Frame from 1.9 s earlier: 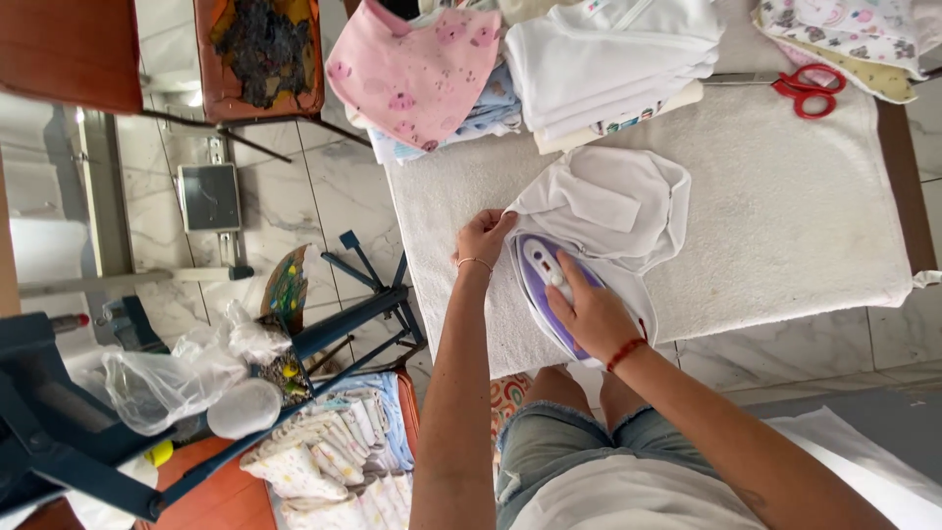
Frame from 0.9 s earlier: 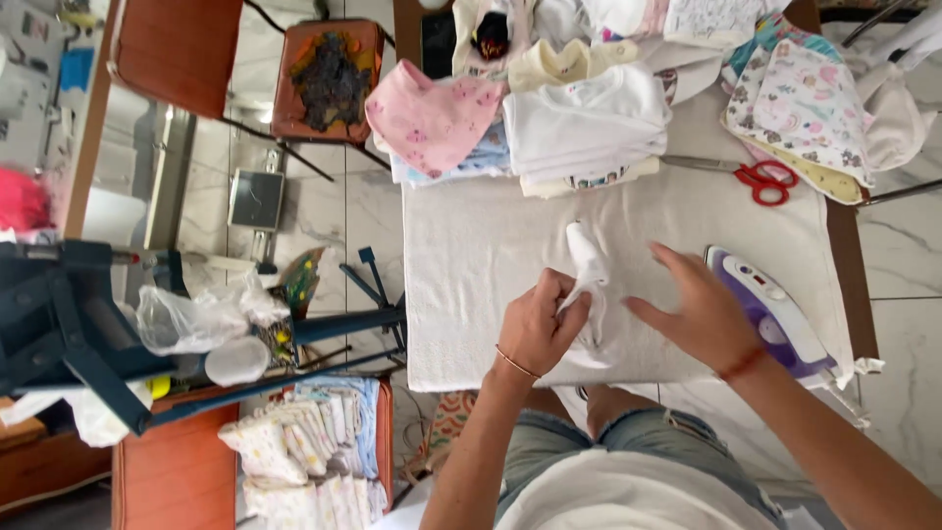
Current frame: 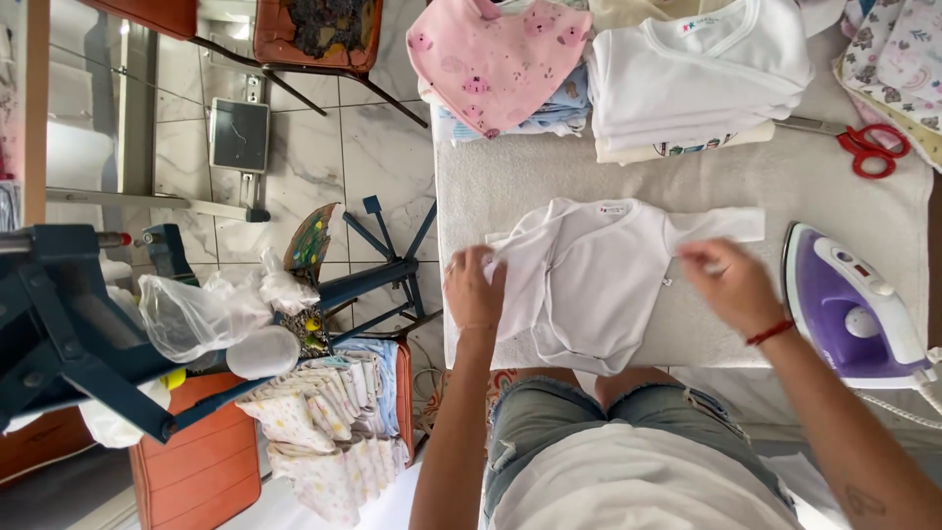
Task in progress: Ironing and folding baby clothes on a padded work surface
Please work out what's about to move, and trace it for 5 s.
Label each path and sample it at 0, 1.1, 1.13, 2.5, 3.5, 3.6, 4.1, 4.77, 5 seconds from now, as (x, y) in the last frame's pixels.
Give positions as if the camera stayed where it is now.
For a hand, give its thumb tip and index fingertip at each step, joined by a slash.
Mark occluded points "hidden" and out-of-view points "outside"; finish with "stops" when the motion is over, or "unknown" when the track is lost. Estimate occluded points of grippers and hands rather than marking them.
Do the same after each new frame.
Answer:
white long-sleeved baby bodysuit: (596, 280) (605, 263) (605, 262) (597, 260) (598, 274) (594, 276) (590, 278) stops
left hand: (501, 263)/(491, 255) (640, 295)/(632, 293) (646, 292)/(633, 288) (648, 302)/(644, 277) (501, 251)/(491, 244) (503, 247)/(487, 247) (495, 251)/(482, 256) (474, 214)/(463, 223) (471, 210)/(462, 218)
right hand: (688, 262)/(679, 252) (683, 289)/(680, 282) (680, 288)/(678, 279) (651, 272)/(650, 268) (648, 273)/(656, 265) (646, 276)/(653, 267) (628, 248)/(631, 241) (599, 253)/(604, 246) (612, 241)/(616, 238)

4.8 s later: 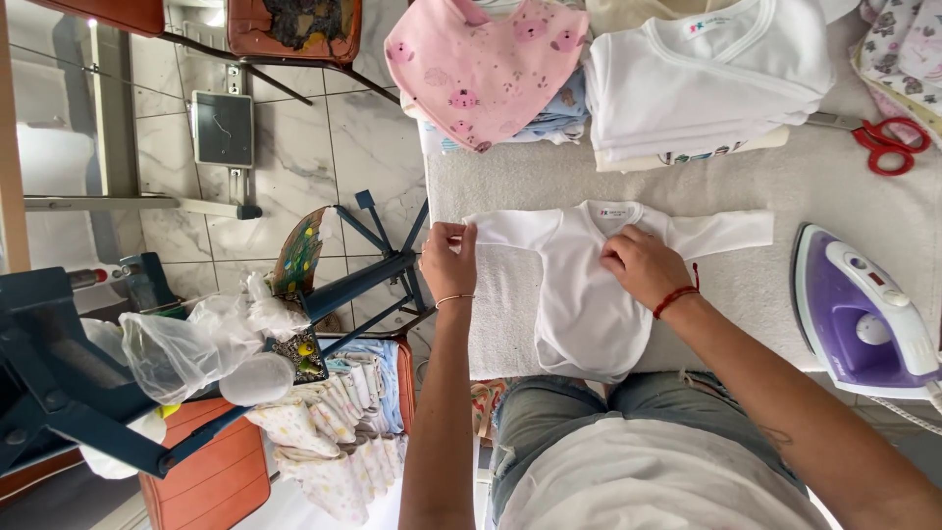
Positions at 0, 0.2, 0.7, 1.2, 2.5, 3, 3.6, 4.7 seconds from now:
white long-sleeved baby bodysuit: (589, 289) (591, 288) (588, 289) (585, 286) (599, 296) (602, 276) (599, 276) (600, 260)
left hand: (472, 226)/(461, 234) (469, 221)/(460, 230) (469, 225)/(456, 215) (457, 242)/(444, 230) (502, 358)/(507, 373) (609, 365)/(618, 326) (600, 338)/(571, 310) (605, 322)/(595, 273)
right hand: (604, 261)/(609, 254) (618, 248)/(622, 245) (592, 246)/(579, 232) (596, 230)/(594, 207) (773, 356)/(749, 344) (766, 355)/(744, 346) (671, 364)/(648, 353) (622, 319)/(614, 280)

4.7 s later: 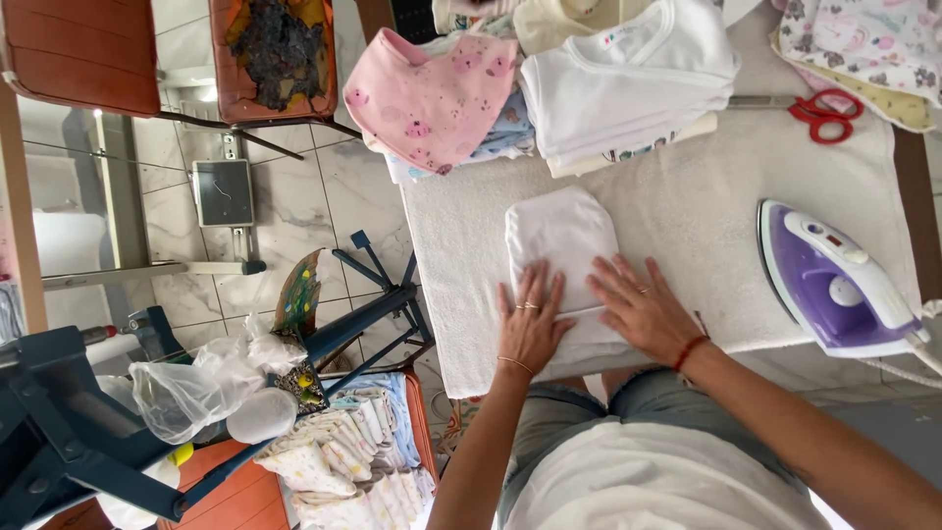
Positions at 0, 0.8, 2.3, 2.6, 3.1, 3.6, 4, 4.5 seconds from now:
white long-sleeved baby bodysuit: (567, 262) (569, 267) (564, 264) (567, 262) (572, 290) (572, 290) (569, 295) (566, 286)
left hand: (579, 319)/(562, 274) (518, 230)/(498, 227) (515, 248)/(511, 248) (520, 240)/(489, 221) (521, 248)/(536, 234) (512, 261)/(521, 265) (513, 305)/(547, 274) (548, 320)/(553, 309)
right hand: (596, 315)/(582, 279) (602, 208)/(617, 199) (595, 257)/(571, 239) (612, 234)/(622, 197) (601, 237)/(590, 235) (610, 251)/(599, 253) (627, 284)/(590, 273) (618, 312)/(608, 305)

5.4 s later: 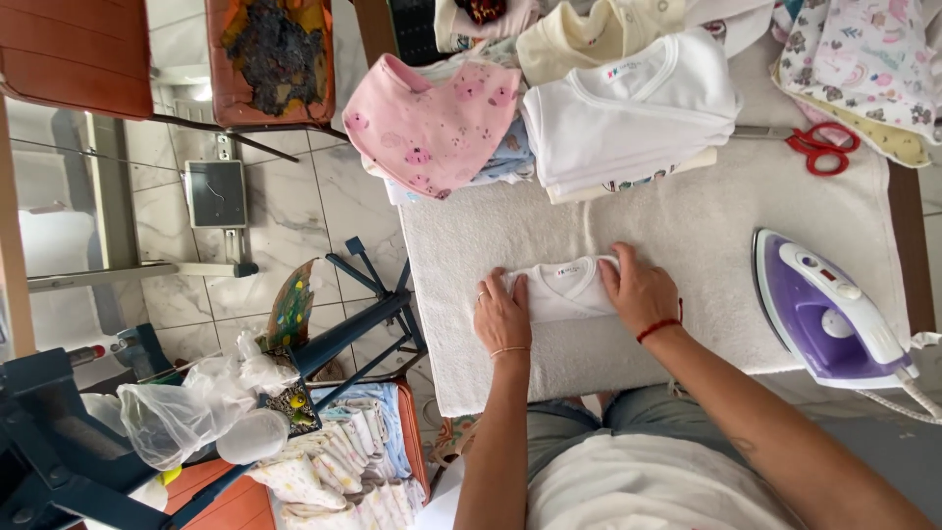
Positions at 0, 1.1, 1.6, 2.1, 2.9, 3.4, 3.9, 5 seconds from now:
white long-sleeved baby bodysuit: (565, 289) (568, 294) (580, 285) (628, 113) (635, 97) stops
left hand: (523, 278)/(502, 274) (532, 302)/(506, 297) (538, 293)/(519, 280) (553, 118)/(535, 126) (548, 300)/(509, 273) (546, 302)/(509, 267) (546, 302)/(508, 268) (664, 357)/(641, 359)
right hand: (601, 266)/(615, 250) (601, 290)/(625, 281) (634, 276)/(651, 266) (702, 81)/(726, 75) (826, 50)/(830, 44) outside outside (661, 390)/(665, 337)

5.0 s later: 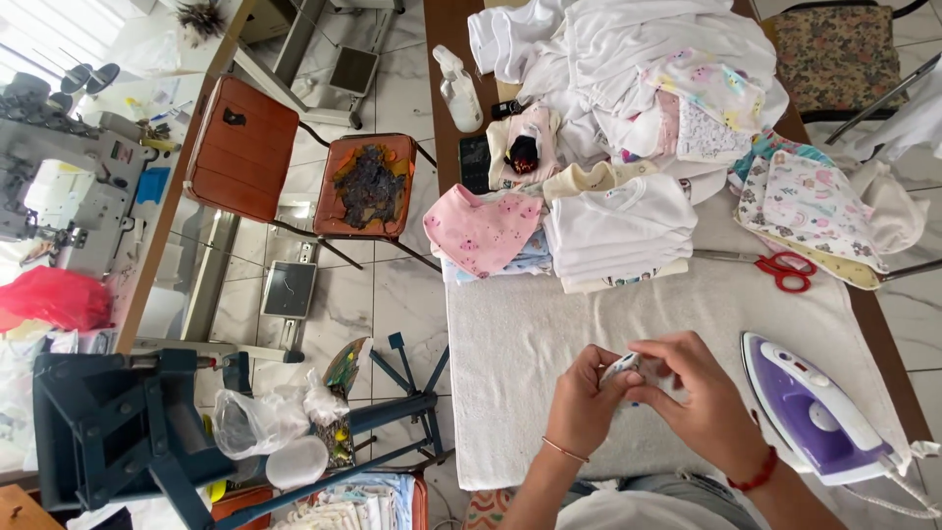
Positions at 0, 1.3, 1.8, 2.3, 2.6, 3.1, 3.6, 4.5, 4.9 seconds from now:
purple and white iron: (811, 408) (811, 408) (811, 408) (811, 408) (811, 408) (811, 408) (811, 408) (792, 395) (794, 394)
white bib with blue whale print: (630, 374) (619, 430) (622, 434) (620, 436) (630, 422) (597, 389) (601, 386) (604, 397) (611, 394)
left hand: (634, 373)/(619, 376) (616, 425)/(604, 442) (618, 435)/(614, 455) (587, 421)/(596, 445) (542, 410)/(546, 431) (520, 333)/(515, 326) (599, 420)/(593, 423) (534, 372)/(521, 367) (585, 406)/(567, 366)
right hand: (629, 390)/(629, 347) (632, 431)/(643, 465) (634, 440)/(649, 473) (648, 430)/(649, 463) (719, 418)/(687, 418) (638, 336)/(637, 313) (638, 387)/(647, 388) (785, 375)/(819, 374) (639, 402)/(635, 400)

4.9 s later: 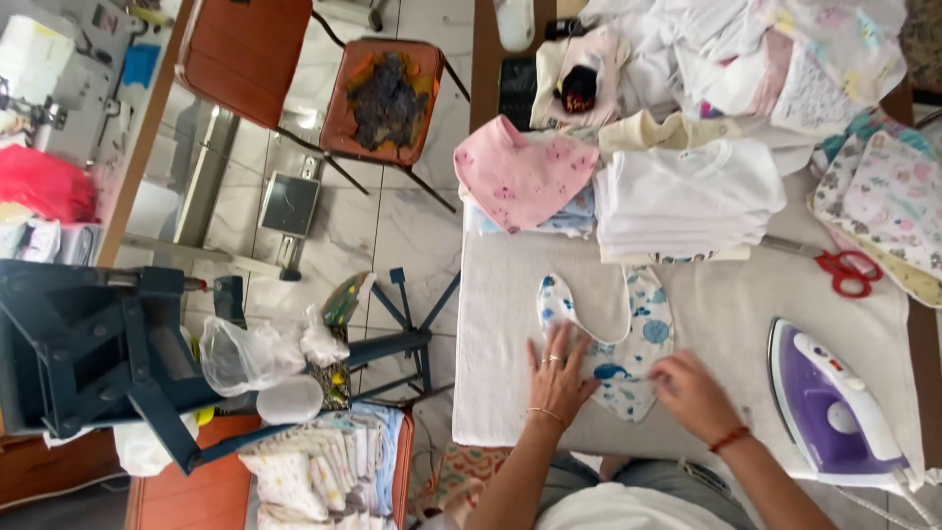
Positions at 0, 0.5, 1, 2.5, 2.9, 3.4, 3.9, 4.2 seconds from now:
clear spray bottle: (514, 22) (514, 22) (508, 2) (692, 453) outside (878, 357) (892, 194) (833, 183)
left hand: (598, 380)/(588, 337) (510, 297)/(492, 266) (494, 284)/(484, 257) outside/(578, 510) (552, 518)/(547, 497) (575, 512)/(571, 477) (557, 490)/(553, 462) (522, 373)/(522, 363)
right hand: (657, 385)/(652, 383) (580, 114)/(582, 110) outside (649, 421)/(652, 410) (732, 475)/(722, 450) (927, 315)/outside (855, 236)/(920, 195) (813, 398)/(857, 376)

